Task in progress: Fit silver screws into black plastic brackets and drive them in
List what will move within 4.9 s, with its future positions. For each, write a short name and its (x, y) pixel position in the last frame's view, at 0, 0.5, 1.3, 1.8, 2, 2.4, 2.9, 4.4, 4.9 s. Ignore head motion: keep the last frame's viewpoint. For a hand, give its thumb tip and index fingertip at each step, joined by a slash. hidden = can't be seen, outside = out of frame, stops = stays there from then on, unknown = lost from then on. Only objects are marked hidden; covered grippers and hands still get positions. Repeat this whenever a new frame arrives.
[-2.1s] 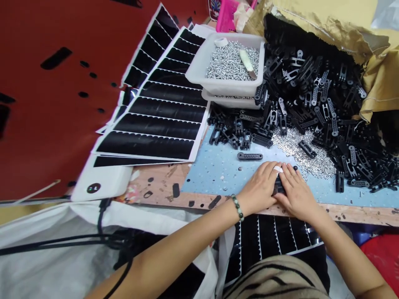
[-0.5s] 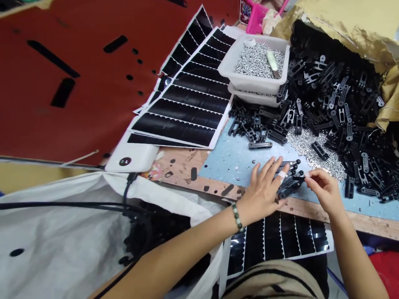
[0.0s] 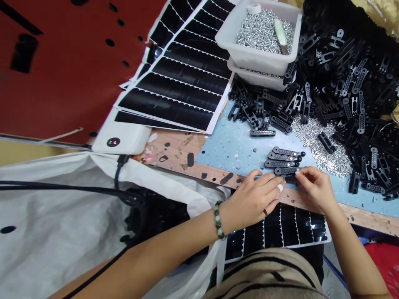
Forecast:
left hand: (279, 198)/(289, 188) (278, 198)/(291, 185) (277, 197)/(281, 170) (274, 193)/(283, 180) (276, 193)/(285, 176) (274, 190)/(286, 175) (288, 200)/(302, 186) (327, 205)/(334, 200) (258, 183)/(270, 172)
right hand: (298, 175)/(297, 179) (298, 174)/(297, 178) (299, 180)/(299, 177) (292, 170)/(289, 172) (292, 169)/(289, 172) (296, 169)/(298, 161) (341, 228)/(338, 221) (333, 211)/(346, 198) (292, 167)/(291, 164)

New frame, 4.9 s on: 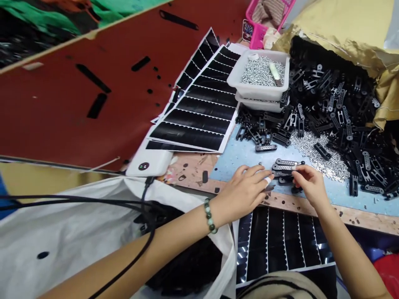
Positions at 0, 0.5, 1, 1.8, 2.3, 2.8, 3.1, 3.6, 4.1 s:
bunch of black plastic brackets: (285, 172) (285, 172) (285, 172) (285, 172) (285, 172) (285, 172) (285, 172) (285, 172) (294, 175)
left hand: (266, 189)/(275, 180) (270, 191)/(278, 179) (266, 179)/(279, 172) (271, 184)/(279, 172) (273, 184)/(280, 172) (275, 175)/(282, 164) (274, 175)/(282, 165) (275, 177)/(282, 165) (293, 189)/(294, 160)
right hand: (294, 172)/(293, 171) (286, 172)/(286, 174) (282, 178)/(279, 177) (286, 164)/(285, 166) (280, 168)/(281, 157) (288, 159)/(287, 162) (287, 160)/(286, 163) (285, 161)/(285, 162) (298, 179)/(303, 162)

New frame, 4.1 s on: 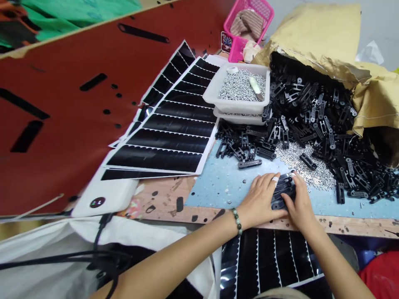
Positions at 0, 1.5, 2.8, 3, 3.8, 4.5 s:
left hand: (283, 207)/(282, 175) (221, 281)/(232, 240) unknown
right hand: (288, 195)/(292, 176) (329, 253)/(314, 243) (362, 148)/(364, 145) (356, 162)/(358, 157) (307, 184)/(303, 180) (310, 186)/(307, 182)

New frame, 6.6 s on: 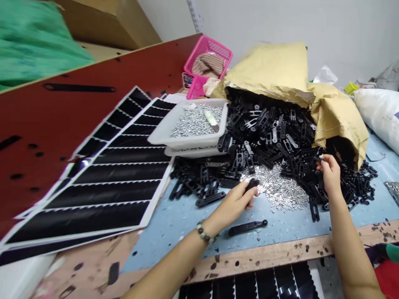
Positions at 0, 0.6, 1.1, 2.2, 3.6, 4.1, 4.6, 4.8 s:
black plastic bracket: (251, 185) (260, 202) (250, 199) (260, 217) stops
black plastic bracket: hidden hidden hidden hidden hidden (271, 183) (250, 187) (257, 186)
left hand: (261, 187)/(260, 191) (271, 204)/(263, 209) (256, 200)/(257, 201) (264, 212)/(269, 216) (259, 216)/(266, 212) (273, 186)/(274, 178) (257, 190)/(256, 186) (263, 189)/(263, 183)
right hand: (318, 161)/(315, 158) (274, 202)/(269, 200) (275, 214)/(275, 216) (274, 219)/(266, 219) (295, 175)/(301, 166) (316, 162)/(311, 161) (329, 140)/(331, 137) (327, 144)/(328, 141)

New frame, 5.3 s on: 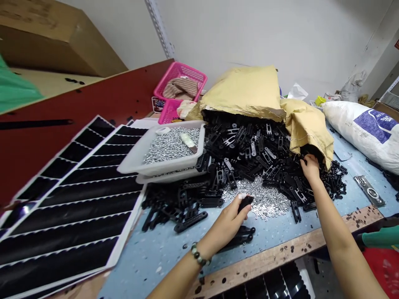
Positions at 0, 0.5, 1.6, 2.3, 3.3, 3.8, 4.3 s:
black plastic bracket: (245, 203) (256, 221) (223, 209) (240, 225) (236, 233) stops
black plastic bracket: hidden hidden hidden hidden (257, 188) (249, 194) (248, 195)
left hand: (249, 206)/(248, 206) (267, 213)/(257, 218) (237, 209)/(237, 205) (251, 221)/(255, 223) (264, 186)/(267, 185) (259, 194)/(260, 192) (253, 197)/(259, 188)
right hand: (301, 159)/(301, 162) (263, 219)/(265, 215) (260, 220)/(259, 222) (263, 228)/(259, 225) (270, 196)/(267, 191) (284, 165)/(284, 165) (265, 192)/(266, 189)

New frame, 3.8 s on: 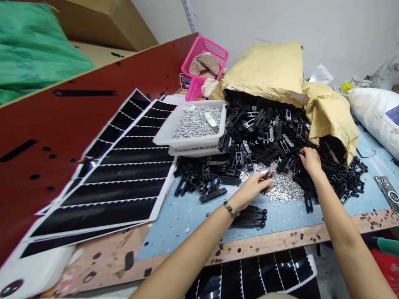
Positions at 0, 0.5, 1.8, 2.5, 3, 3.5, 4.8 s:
black plastic bracket: (266, 178) (266, 179) (265, 200) (263, 203) (259, 205) (254, 208) (254, 208)
left hand: (274, 179)/(275, 176) (268, 181)/(274, 173) (268, 202)/(270, 200) (265, 200)/(268, 199) (261, 202)/(263, 204) (257, 179)/(258, 163) unknown
right hand: (299, 153)/(300, 153) (281, 178)/(282, 176) (276, 207)/(274, 203) (273, 208)/(270, 206) (270, 210)/(267, 208) (268, 165)/(264, 164) unknown

